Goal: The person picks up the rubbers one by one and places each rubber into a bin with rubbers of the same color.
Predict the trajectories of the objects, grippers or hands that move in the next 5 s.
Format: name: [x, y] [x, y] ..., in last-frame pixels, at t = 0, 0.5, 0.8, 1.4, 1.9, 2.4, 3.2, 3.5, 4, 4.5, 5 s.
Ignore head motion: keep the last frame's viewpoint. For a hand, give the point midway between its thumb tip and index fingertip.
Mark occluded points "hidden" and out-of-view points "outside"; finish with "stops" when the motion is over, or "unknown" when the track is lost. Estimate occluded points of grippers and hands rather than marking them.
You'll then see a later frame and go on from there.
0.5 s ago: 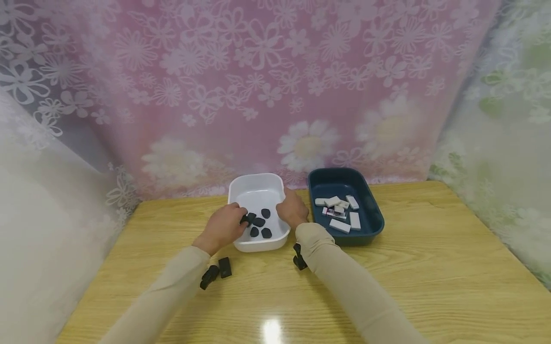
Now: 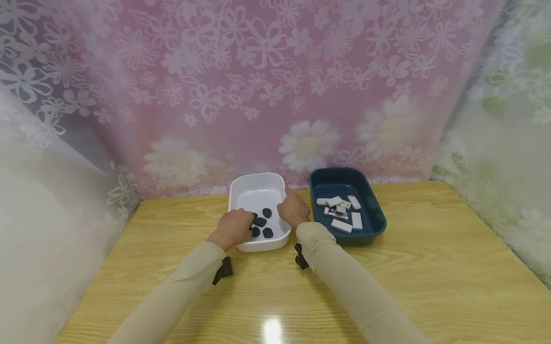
black oval rubber: [213, 271] [213, 271] [213, 271] [213, 271] [213, 271] [212, 269] [211, 241] [230, 218] [262, 212] [270, 215] [273, 219]
left hand: [256, 229] [255, 230] [256, 227] [256, 227] [225, 236] [222, 267] [220, 242] [238, 219] [270, 213] [278, 219] [279, 220]

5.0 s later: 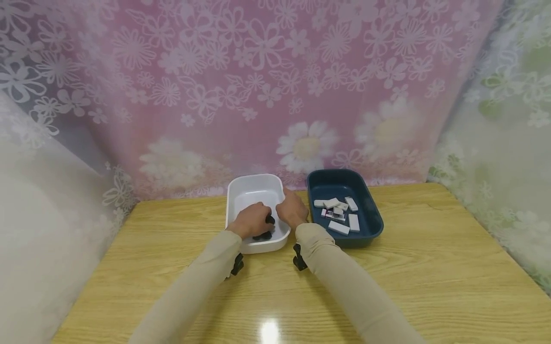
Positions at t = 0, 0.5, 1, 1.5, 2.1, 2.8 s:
black rectangular rubber: [223, 269] [223, 269] [223, 269] [219, 262] [226, 195] [254, 201]
left hand: [277, 223] [240, 217] [227, 253] [227, 259] [237, 195] [261, 203]

